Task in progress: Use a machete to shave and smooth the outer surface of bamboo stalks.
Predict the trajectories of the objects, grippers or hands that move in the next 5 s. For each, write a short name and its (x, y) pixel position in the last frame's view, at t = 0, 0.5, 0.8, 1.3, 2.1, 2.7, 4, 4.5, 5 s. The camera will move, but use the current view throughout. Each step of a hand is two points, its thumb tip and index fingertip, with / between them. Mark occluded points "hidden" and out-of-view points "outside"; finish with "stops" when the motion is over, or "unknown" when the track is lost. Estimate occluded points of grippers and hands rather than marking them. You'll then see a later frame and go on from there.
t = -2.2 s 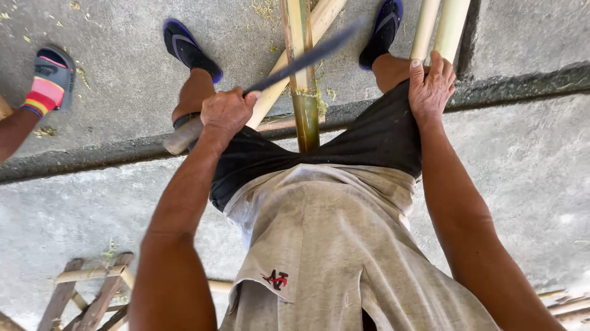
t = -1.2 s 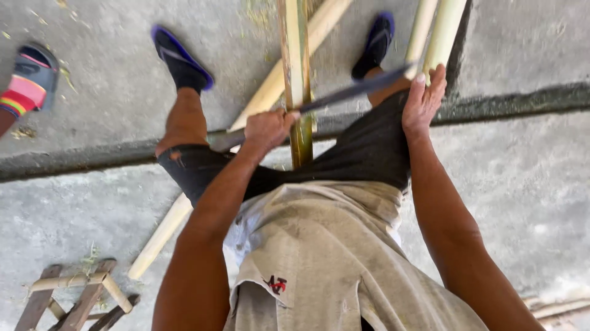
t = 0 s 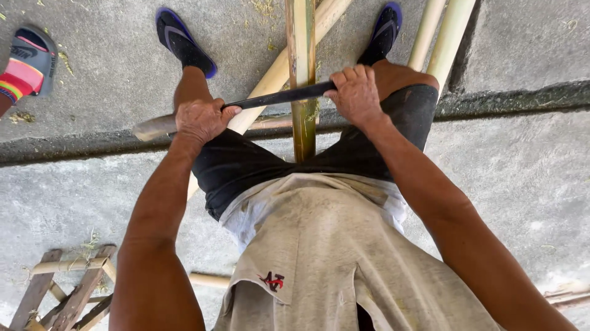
long machete with wooden handle: (256, 102) (249, 95) (242, 101) (239, 102) (257, 96) (254, 104) (257, 87) (253, 91) (262, 106)
left hand: (240, 107)/(222, 108) (229, 103)/(211, 104) (226, 105)/(210, 105) (224, 105)/(207, 104) (246, 98)/(226, 102) (246, 102)/(227, 105) (243, 92)/(224, 94) (242, 95)/(226, 91) (251, 112)/(234, 114)
right hand: (325, 96)/(333, 79) (315, 87)/(324, 69) (314, 91)/(324, 71) (313, 92)/(320, 71) (331, 76)/(339, 63) (330, 81)/(338, 69) (331, 84)/(340, 78) (334, 87)/(342, 80) (339, 96)/(340, 83)

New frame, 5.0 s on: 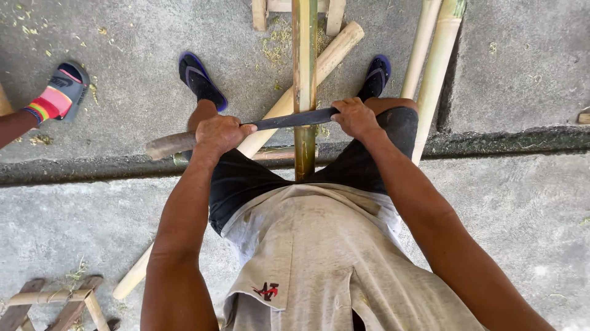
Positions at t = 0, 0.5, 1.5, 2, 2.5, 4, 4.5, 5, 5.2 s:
long machete with wooden handle: (264, 124) (264, 140) (269, 13) outside outside outside outside (286, 26) (287, 32)
left hand: (254, 127)/(239, 131) (252, 156)/(239, 144) (232, 31)/(217, 19) outside outside (232, 1)/outside (235, 19)/(232, 25) (259, 74)/(247, 67) (262, 75)/(252, 71)
right hand: (331, 118)/(332, 108) (330, 130)/(335, 116) (342, 10)/outside outside outside outside (405, 142)/(406, 142) (395, 185)/(390, 188) (393, 189)/(387, 192)

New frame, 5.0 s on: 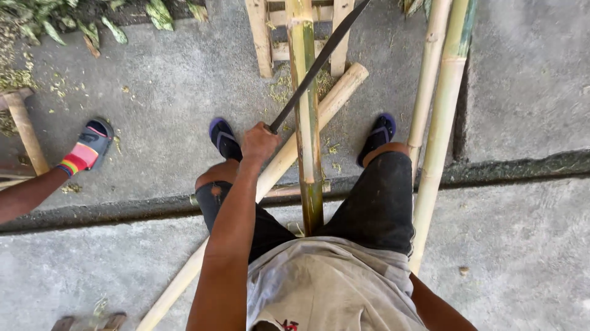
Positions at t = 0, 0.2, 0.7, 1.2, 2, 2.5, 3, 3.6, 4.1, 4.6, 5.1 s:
long machete with wooden handle: (302, 87) (303, 92) (308, 106) (312, 111) (313, 117) (294, 133) (289, 119) (304, 96) (292, 88) (281, 36) (275, 42)
left hand: (277, 134)/(266, 127) (281, 135)/(271, 129) (283, 152)/(272, 144) (289, 160)/(279, 152) (293, 150)/(285, 145) (285, 149)/(273, 145) (281, 137)/(269, 141) (288, 118)/(280, 131) (281, 98)/(266, 106) (269, 43)/(251, 53) (271, 46)/(250, 54)
right hand: (421, 226)/(415, 228) (418, 232)/(412, 233) (425, 224)/(415, 223) (418, 219)/(409, 216) (440, 204)/(435, 198) (385, 218)/(394, 203) (303, 173)/(318, 153) (294, 166)/(304, 152) (337, 76)/(347, 51) (330, 34)/(351, 14) (333, 35)/(349, 32)

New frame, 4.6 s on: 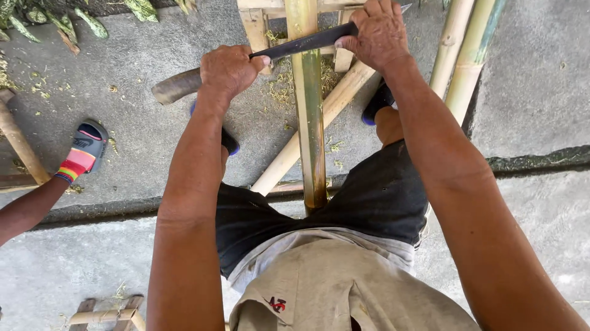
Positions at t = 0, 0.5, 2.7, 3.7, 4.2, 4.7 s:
long machete with wooden handle: (281, 51) (276, 57) (280, 70) (296, 180) (282, 66) (281, 68)
left hand: (269, 60)/(249, 69) (271, 64)/(249, 70) (273, 79)/(253, 86) (286, 182)/(267, 181) (272, 78)/(251, 83) (275, 75)/(254, 80)
right hand: (334, 47)/(357, 24) (337, 48)/(355, 42) (341, 63)/(360, 54) (341, 171)/(364, 156) unknown

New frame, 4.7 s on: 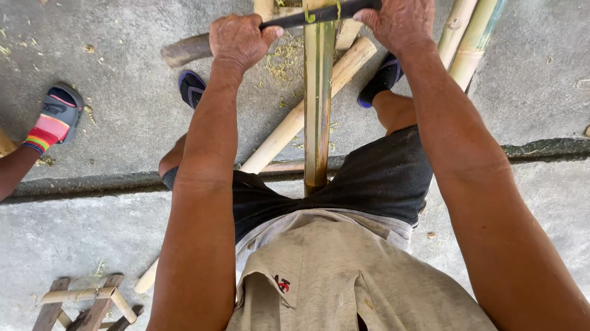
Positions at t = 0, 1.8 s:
left hand: (281, 29)/(257, 35) (275, 42)/(251, 46)

